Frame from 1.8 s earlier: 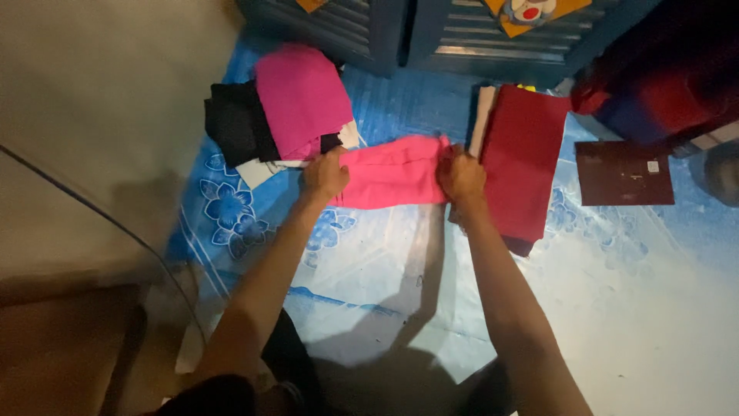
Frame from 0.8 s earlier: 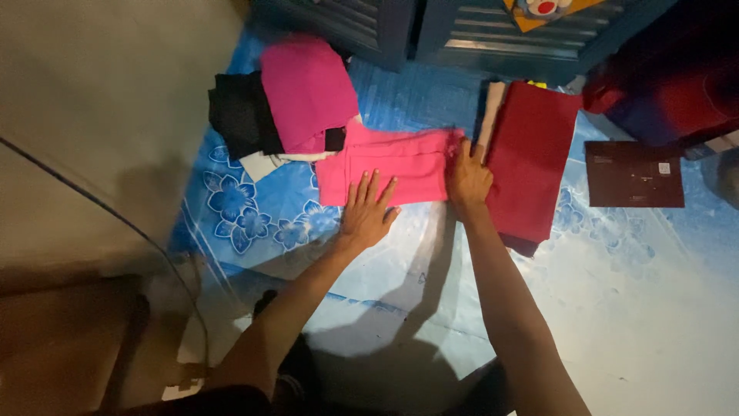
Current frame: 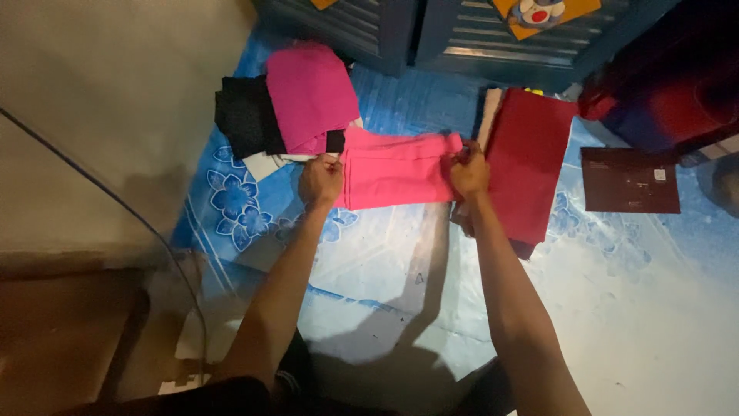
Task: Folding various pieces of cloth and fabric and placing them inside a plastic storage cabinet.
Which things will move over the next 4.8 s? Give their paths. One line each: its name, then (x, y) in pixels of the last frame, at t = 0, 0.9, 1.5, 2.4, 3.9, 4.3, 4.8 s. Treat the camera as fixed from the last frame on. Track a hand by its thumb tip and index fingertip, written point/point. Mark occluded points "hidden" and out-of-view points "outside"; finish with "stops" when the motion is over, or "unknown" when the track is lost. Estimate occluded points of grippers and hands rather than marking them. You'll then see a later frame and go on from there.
coral pink cloth: (395, 171) (390, 176) (399, 171) (402, 174) (613, 161) (549, 187) (548, 179)
left hand: (338, 161)/(334, 164) (327, 176)/(325, 178) (392, 193)/(384, 164) (394, 190)/(383, 162) (505, 92)/(541, 90) (505, 139)/(520, 138) (513, 134)/(508, 120)
right hand: (454, 154)/(464, 141) (453, 165)/(467, 142) (422, 170)/(432, 146) (447, 156)/(454, 150) (537, 244)/(533, 222) (493, 255)/(492, 245) (498, 250)/(495, 240)

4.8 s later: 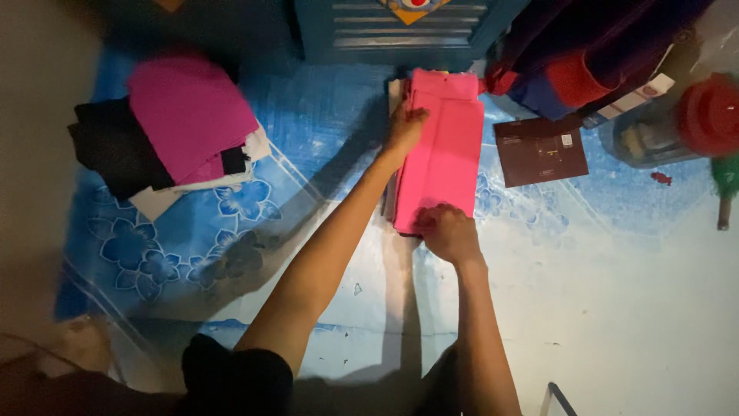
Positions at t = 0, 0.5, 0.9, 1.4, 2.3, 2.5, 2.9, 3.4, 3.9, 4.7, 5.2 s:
coral pink cloth: (441, 150) (431, 157) (430, 161) (438, 163) (421, 173) stops
magenta cloth: (191, 118) (191, 118) (191, 118) (191, 118) (191, 118) (151, 112) (150, 131) (288, 163) (294, 174) (259, 151) (306, 186)
left hand: (428, 112)/(423, 100) (441, 230)/(438, 195) (432, 246)/(429, 203) (399, 204)/(403, 187) (232, 135)/(225, 114) (221, 130)/(214, 107) (264, 139)/(258, 120) (329, 189)/(323, 173) (289, 159)/(286, 160) (286, 134)/(281, 122) (317, 135)/(312, 131)
right hand: (427, 227)/(423, 218) (438, 133)/(445, 112) (461, 95)/(494, 80) (427, 147)/(445, 117) (367, 169)/(370, 142) (340, 177)/(344, 164) (332, 150)/(330, 152) (352, 162)/(351, 157) (325, 180)/(332, 168) (303, 189)/(326, 156) (347, 201)/(343, 193)

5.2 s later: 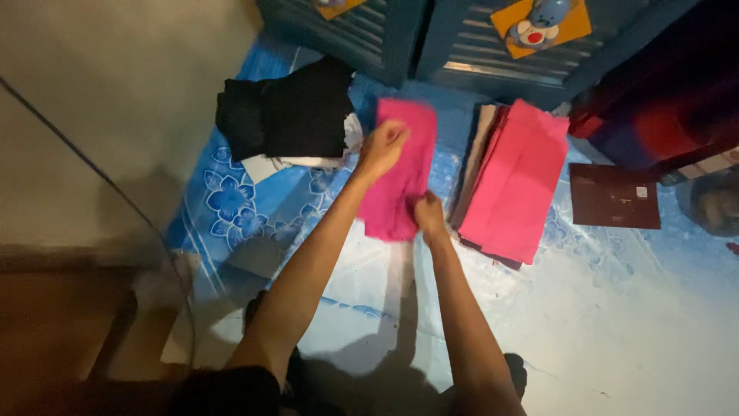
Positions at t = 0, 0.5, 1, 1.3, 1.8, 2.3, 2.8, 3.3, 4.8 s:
magenta cloth: (400, 171) (412, 166) (417, 170) (417, 176) (413, 177) (408, 179) (413, 172) (417, 158) (414, 151)
left hand: (407, 132)/(401, 127) (387, 173)/(370, 164) (396, 194)/(378, 185) (409, 199)/(403, 196) (387, 216)/(379, 217) (392, 161)/(387, 167) (390, 132)/(382, 134) (412, 170)/(411, 143) (413, 140)/(408, 132)
right hand: (413, 199)/(410, 191) (409, 208)/(420, 189) (413, 203)/(421, 193) (420, 199)/(427, 193) (423, 196)/(429, 190) (414, 208)/(421, 193) (408, 201)/(423, 193) (399, 206)/(417, 180) (365, 226)/(379, 209)

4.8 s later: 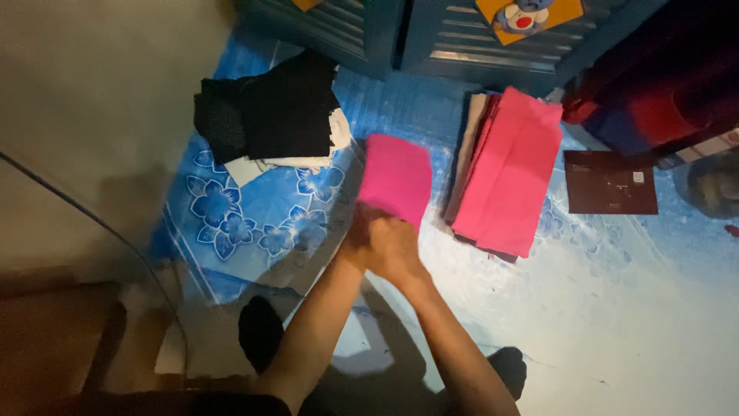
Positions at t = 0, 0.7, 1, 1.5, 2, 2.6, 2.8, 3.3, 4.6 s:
magenta cloth: (395, 180) (387, 166) (423, 169) (536, 153) (506, 167) (516, 170) stops
plain black cloth: (289, 110) (289, 110) (289, 110) (289, 110) (289, 110) (289, 110) (289, 110) (289, 110) (371, 108)
left hand: (400, 155)/(396, 145) (379, 130)/(406, 123) (377, 119)/(411, 110) (495, 91)/(499, 93) (479, 168)/(465, 146) (457, 153)/(457, 141) (414, 136)/(416, 124) (335, 148)/(329, 118) (423, 161)/(425, 152)
right hand: (353, 250)/(367, 231) (400, 192)/(389, 184) (432, 188)/(428, 173) (526, 181)/(532, 171) (509, 192)/(516, 186) (513, 200)/(536, 182) (509, 181)/(531, 169) (405, 175)/(408, 163) (436, 137)/(430, 146)

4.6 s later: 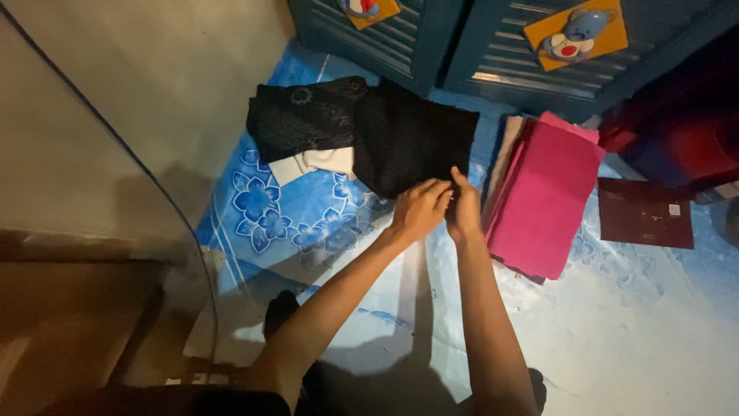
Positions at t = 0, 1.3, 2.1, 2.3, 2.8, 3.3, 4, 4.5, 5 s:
plain black cloth: (413, 139) (435, 160) (482, 198) (503, 223) (536, 218) (447, 215) (380, 212) (387, 211) (388, 209)
left hand: (448, 192)/(450, 184) (381, 182)/(390, 153) (429, 231)/(420, 216) (468, 251)/(453, 231) (492, 251)/(478, 240) (422, 159)/(443, 170) (372, 166)/(399, 171) (335, 160)/(367, 164) (304, 150)/(341, 153)
right hand: (459, 172)/(452, 181) (473, 176)/(473, 162) (530, 150)/(532, 133) (541, 134)/(558, 108) (561, 112)/(599, 72) (370, 272)/(338, 238) (430, 189)/(453, 164) (454, 200)/(424, 200) (453, 203)/(429, 204)

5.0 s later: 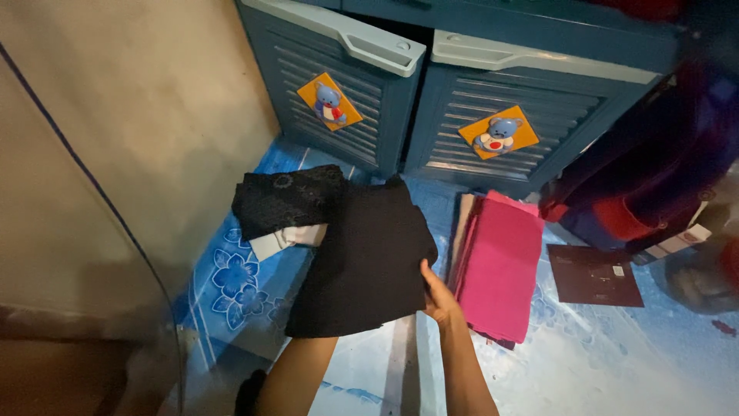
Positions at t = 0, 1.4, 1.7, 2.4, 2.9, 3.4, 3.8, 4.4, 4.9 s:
plain black cloth: (365, 260) (379, 242) (381, 241) (370, 238) (375, 251) (381, 258) (378, 254) (380, 250) (398, 255)
left hand: (294, 208)/(327, 212) (316, 222)/(327, 227) (344, 253)/(332, 230) (341, 252)/(326, 235) (367, 265)/(347, 242) (418, 327)/(414, 294) (397, 295)/(397, 282) (348, 270)/(333, 254) (393, 273)/(390, 238)
right hand: (426, 261)/(406, 263) (416, 276)/(432, 269) (423, 272)/(431, 262) (369, 285)/(373, 266) (427, 227)/(429, 231) (438, 213)/(442, 208) (421, 223)/(420, 211) (395, 268)/(403, 249) (409, 262)/(413, 251)

